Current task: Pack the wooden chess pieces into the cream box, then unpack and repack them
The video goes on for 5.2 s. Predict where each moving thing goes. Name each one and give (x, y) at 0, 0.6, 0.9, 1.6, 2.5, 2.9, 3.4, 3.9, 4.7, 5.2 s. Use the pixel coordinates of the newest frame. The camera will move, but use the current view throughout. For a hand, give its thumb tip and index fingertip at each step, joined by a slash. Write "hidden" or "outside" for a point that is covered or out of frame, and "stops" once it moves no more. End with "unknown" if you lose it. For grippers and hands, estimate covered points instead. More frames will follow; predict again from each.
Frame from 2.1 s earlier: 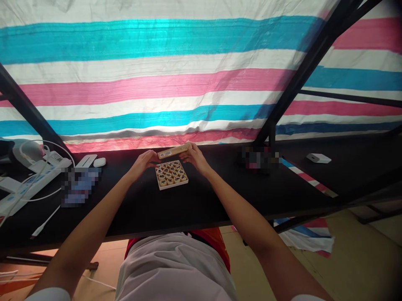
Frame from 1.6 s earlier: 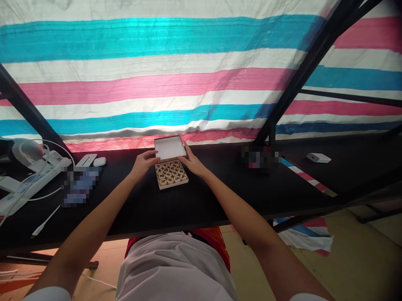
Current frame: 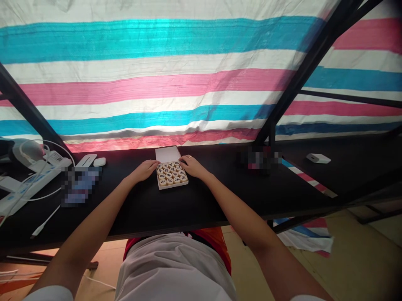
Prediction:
round wooden chess piece: (179, 165) (180, 165) (180, 164) (188, 166) (185, 165) hidden hidden hidden hidden hidden
left hand: (159, 163)/(162, 164) (154, 167)/(161, 163) (153, 169)/(161, 164) (155, 169)/(161, 164) stops
right hand: (181, 163)/(178, 161) (182, 165)/(176, 162) (180, 166)/(178, 163) (188, 170)/(187, 163) (182, 163)/(179, 162) (177, 166)/(173, 166) (172, 168)/(170, 165) stops

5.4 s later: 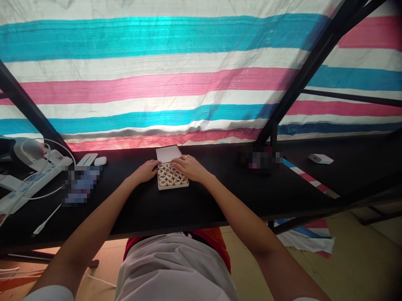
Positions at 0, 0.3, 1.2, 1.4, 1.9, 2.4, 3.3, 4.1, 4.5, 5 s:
round wooden chess piece: (174, 164) (197, 156) (193, 166) (193, 166) (190, 166) (190, 167) (188, 170) hidden hidden (188, 170)
round wooden chess piece: (181, 169) (181, 169) (181, 169) (181, 169) (181, 169) (181, 169) (181, 169) (181, 168) (182, 167) (197, 174)
right hand: (175, 164)/(172, 161) (196, 155)/(193, 154) (194, 168)/(192, 165) (192, 169)/(191, 165) (189, 168)/(187, 165) (190, 169)/(186, 163) (193, 172)/(183, 162) (179, 170)/(178, 168) (180, 167)/(178, 163) (197, 177)/(194, 167)

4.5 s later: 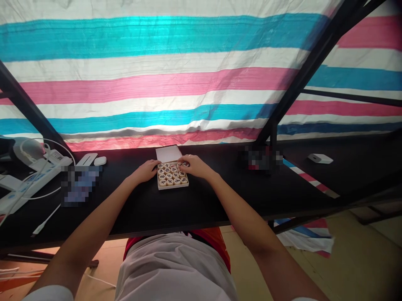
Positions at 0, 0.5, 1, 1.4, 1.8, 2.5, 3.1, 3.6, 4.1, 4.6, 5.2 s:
round wooden chess piece: (182, 167) (197, 174) (191, 174) stops
right hand: (180, 167)/(178, 163) (197, 177)/(194, 166) (188, 177)/(187, 164) (191, 179)/(186, 164) (190, 179)/(186, 164) (193, 176)/(187, 168) (191, 172)/(189, 171) (192, 167)/(189, 168) (195, 165)/(190, 165) stops

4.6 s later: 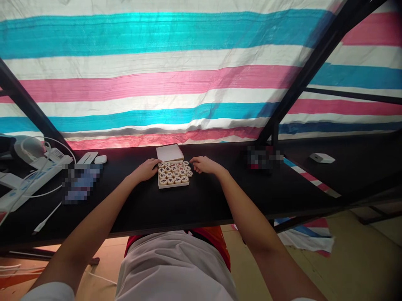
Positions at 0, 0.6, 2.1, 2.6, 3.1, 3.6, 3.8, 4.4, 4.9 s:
right hand: (194, 164)/(189, 165) (194, 164)/(189, 165) (194, 164)/(189, 165) (193, 164)/(189, 165) (194, 164)/(189, 165) (193, 164)/(189, 165) (194, 164)/(188, 165) (188, 158)/(185, 156) (182, 177)/(179, 172)

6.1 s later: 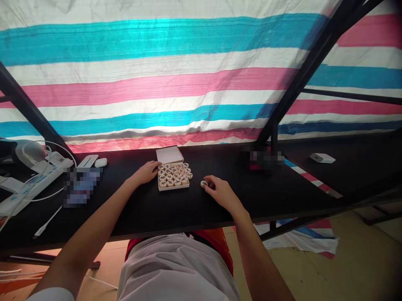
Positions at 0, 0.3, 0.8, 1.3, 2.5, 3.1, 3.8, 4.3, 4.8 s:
round wooden chess piece: (203, 184) (193, 186) (192, 186) (192, 185) stops
right hand: (204, 186)/(202, 182) (195, 188)/(195, 189) (197, 190)/(193, 187) (192, 194)/(193, 185) (195, 191)/(194, 190) (194, 191)/(192, 189) (172, 177)/(168, 176) (175, 171)/(174, 169) (180, 168)/(174, 168)

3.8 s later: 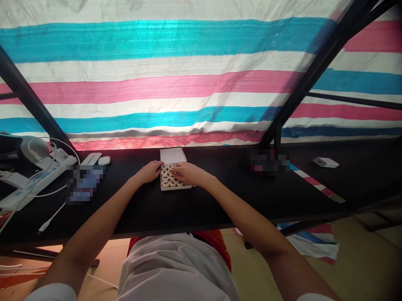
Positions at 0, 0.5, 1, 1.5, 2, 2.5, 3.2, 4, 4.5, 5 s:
round wooden chess piece: (177, 171) (178, 170) (179, 168) (179, 168) (202, 162) (197, 164) (196, 165) stops
right hand: (175, 176)/(171, 175) (178, 171)/(177, 169) (183, 168)/(177, 167) (177, 169)/(178, 166) (201, 164)/(201, 160) (198, 167)/(194, 162) (201, 165)/(194, 161) (197, 166)/(189, 162) stops

